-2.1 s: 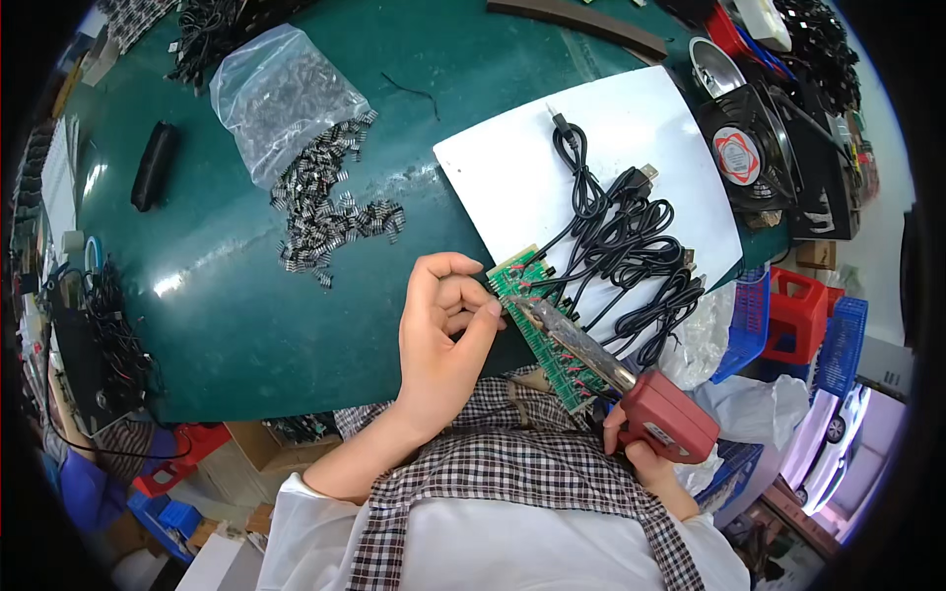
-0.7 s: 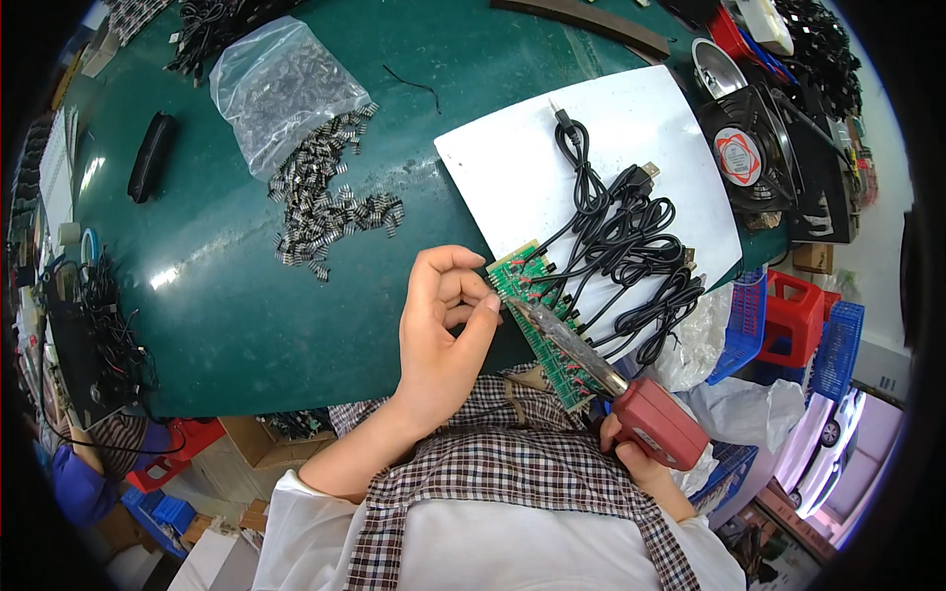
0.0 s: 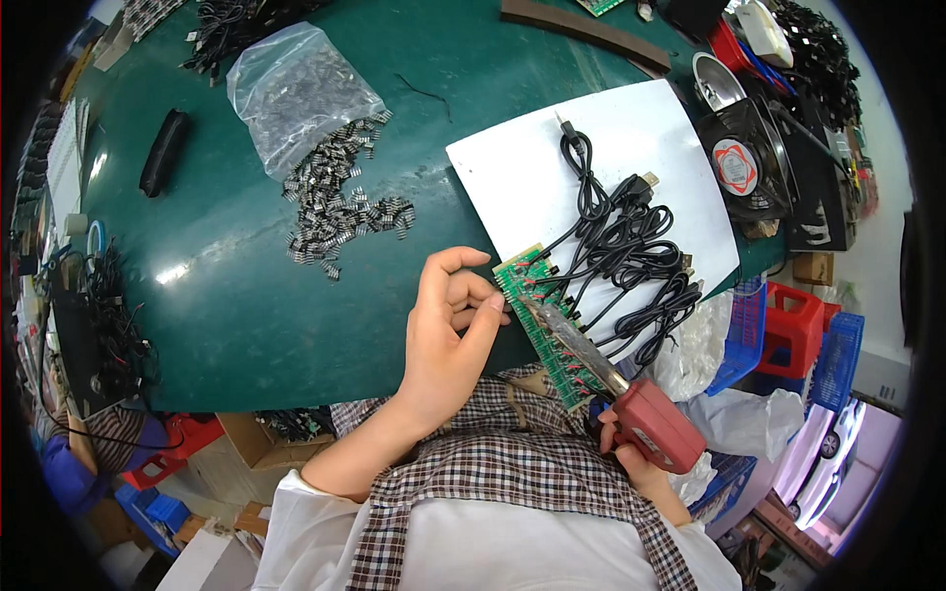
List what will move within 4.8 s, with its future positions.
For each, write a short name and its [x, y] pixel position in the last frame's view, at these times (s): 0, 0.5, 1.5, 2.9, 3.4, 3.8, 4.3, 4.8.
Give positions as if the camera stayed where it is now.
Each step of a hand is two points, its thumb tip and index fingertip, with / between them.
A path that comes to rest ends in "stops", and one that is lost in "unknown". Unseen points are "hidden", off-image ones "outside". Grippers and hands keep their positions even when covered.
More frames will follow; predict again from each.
red soldering gun: [650, 421] [668, 414] [662, 421] [655, 433] [655, 426] [668, 423] [678, 423] [800, 395]
left hand: [492, 304]/[476, 259] [340, 288]/[330, 274] [509, 316]/[495, 279] [509, 315]/[495, 274] [512, 314]/[501, 272] [406, 300]/[381, 257] [334, 264]/[324, 247] [309, 252]/[304, 254]
right hand: [593, 448]/[608, 410] [632, 453]/[640, 385] [625, 458]/[629, 390] [601, 451]/[613, 425] [610, 461]/[616, 409] [634, 460]/[634, 403] [641, 461]/[641, 397] [780, 384]/[801, 364]

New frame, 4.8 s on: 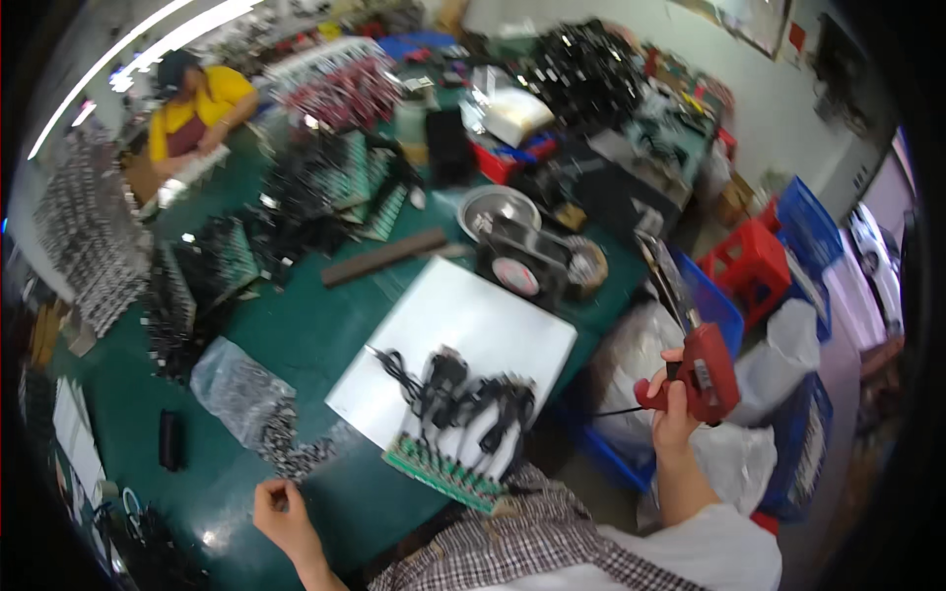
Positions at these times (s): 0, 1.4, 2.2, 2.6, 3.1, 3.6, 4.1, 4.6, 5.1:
red soldering gun: [705, 366] [847, 310] [607, 493] [592, 491] [598, 487] [617, 494] [620, 499] [605, 482] [600, 482]
left hand: [292, 486]/[289, 488] [304, 469]/[298, 456] [431, 491]/[410, 480] [430, 485]/[408, 476] [429, 486]/[407, 477] [429, 484]/[408, 478] [429, 485]/[407, 478] [318, 501]/[303, 489] [309, 498]/[303, 494]
right hand: [674, 381]/[685, 348] [809, 382]/[801, 334] [587, 535]/[577, 486] [573, 526]/[564, 504] [573, 530]/[566, 504] [585, 540]/[580, 499] [590, 542]/[586, 496] [587, 520]/[574, 496] [584, 519]/[571, 495]

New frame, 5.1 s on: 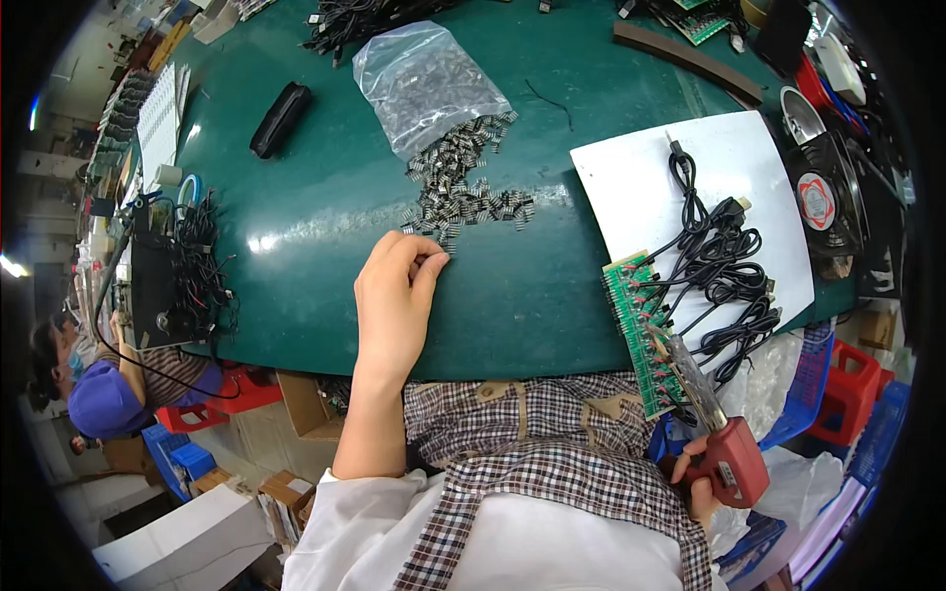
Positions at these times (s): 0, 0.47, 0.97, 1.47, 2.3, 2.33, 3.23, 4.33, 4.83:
red soldering gun: [733, 457] [730, 465] [728, 466] [727, 468] [713, 473] [713, 472] [707, 477] [715, 476] [726, 462]
left hand: [432, 257]/[428, 248] [514, 295]/[514, 285] [579, 361]/[585, 346] [610, 351]/[613, 336] [612, 346]/[604, 320] [612, 346]/[604, 320] [611, 344]/[604, 318] [610, 343]/[607, 313] [506, 248]/[504, 215]
right hand: [701, 485]/[691, 441] [692, 495]/[691, 446] [692, 495]/[687, 451] [688, 499]/[688, 451] [657, 490]/[667, 472] [658, 493]/[666, 474] [654, 499]/[686, 449] [665, 498]/[674, 458] [683, 493]/[704, 435]

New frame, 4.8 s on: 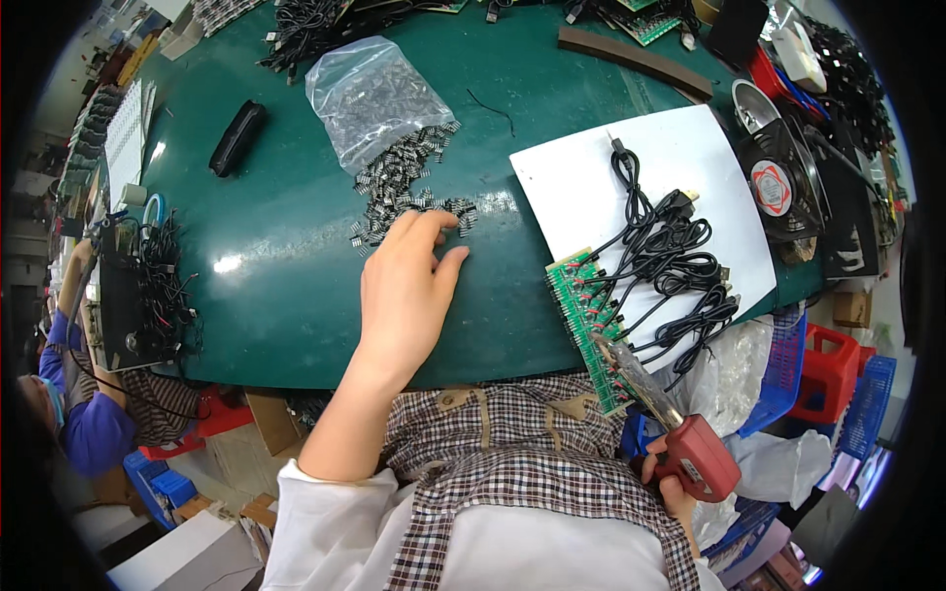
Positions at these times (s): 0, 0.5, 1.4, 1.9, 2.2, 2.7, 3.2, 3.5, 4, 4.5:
red soldering gun: [699, 452] [706, 443] [711, 437] [700, 472] [695, 470] [689, 469] [690, 476] [689, 473] [704, 464] [696, 470]
left hand: [452, 256]/[448, 223] [475, 223]/[469, 218] [525, 337]/[524, 321] [569, 362]/[560, 331] [567, 360]/[559, 326] [568, 360]/[561, 324] [568, 360]/[561, 323] [568, 358]/[560, 321] [397, 279]/[380, 259] [449, 302]/[449, 297]
right hand: [657, 486]/[674, 428] [674, 473]/[671, 428] [674, 472]/[674, 425] [656, 504]/[662, 452] [651, 499]/[651, 456] [644, 497]/[646, 457] [642, 505]/[658, 453] [641, 501]/[653, 453] [670, 493]/[657, 452] [655, 500]/[651, 459]

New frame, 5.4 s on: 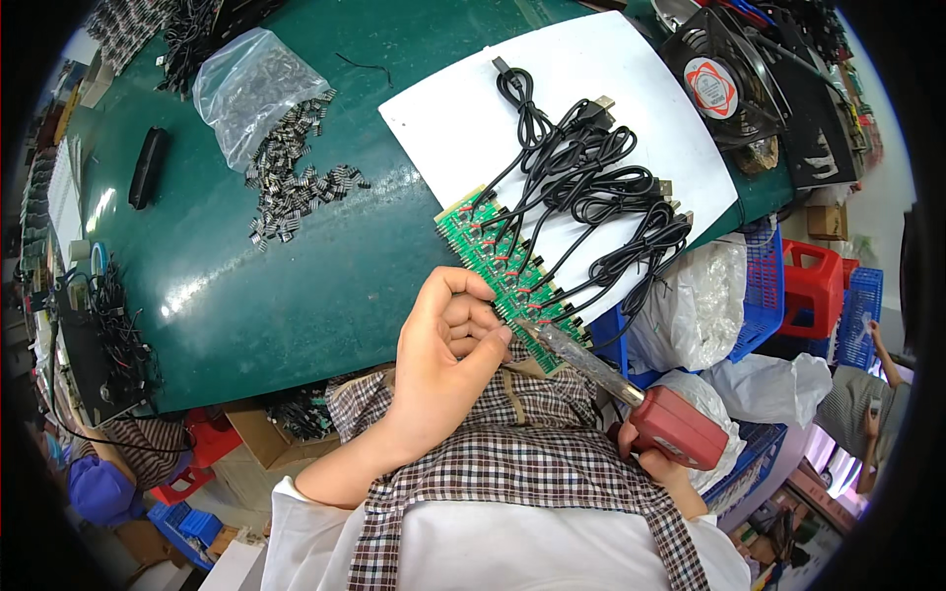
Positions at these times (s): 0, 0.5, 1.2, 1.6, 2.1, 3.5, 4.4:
red soldering gun: [674, 424] [672, 429] [686, 426] [686, 421] [629, 414] [627, 408] [684, 432]
right hand: [630, 463]/[625, 411] [628, 465]/[632, 405] [644, 470]/[635, 417] [650, 460]/[633, 410] [603, 451]/[619, 380] [606, 448]/[619, 378] [646, 472]/[634, 418]

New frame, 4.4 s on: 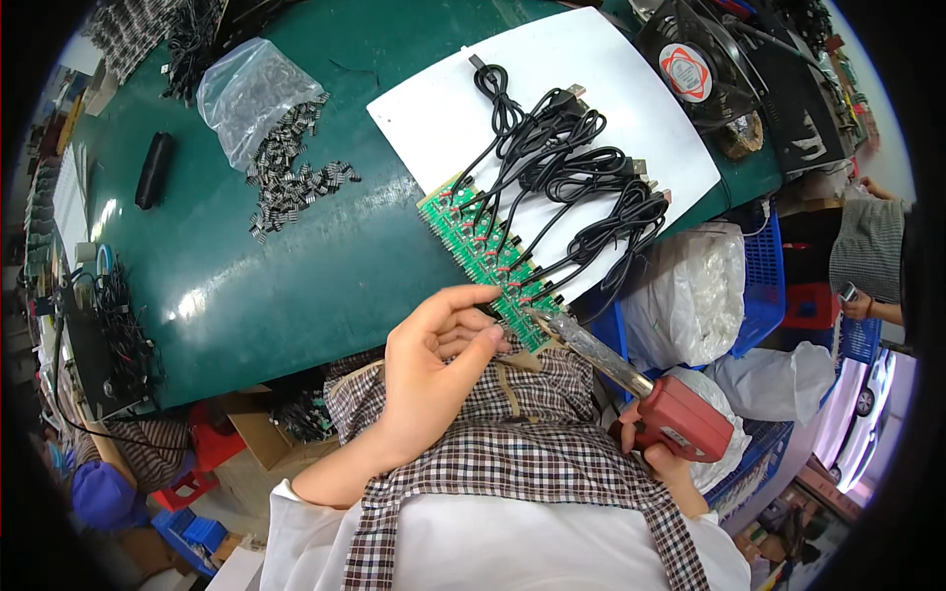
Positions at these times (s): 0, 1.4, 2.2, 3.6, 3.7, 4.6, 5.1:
red soldering gun: [680, 417] [671, 412] [668, 416] [693, 400] [691, 403] [683, 422] [679, 420]
left hand: [495, 332]/[493, 297] [499, 328]/[485, 296] [497, 325]/[484, 298] [288, 257]/[266, 239] [273, 248]/[258, 236] [504, 338]/[493, 328] [508, 336]/[500, 319]
right hand: [642, 458]/[629, 405] [628, 453]/[625, 396] [624, 454]/[621, 408] [664, 443]/[647, 394] [663, 443]/[648, 389] [642, 464]/[633, 410] [644, 462]/[634, 408]

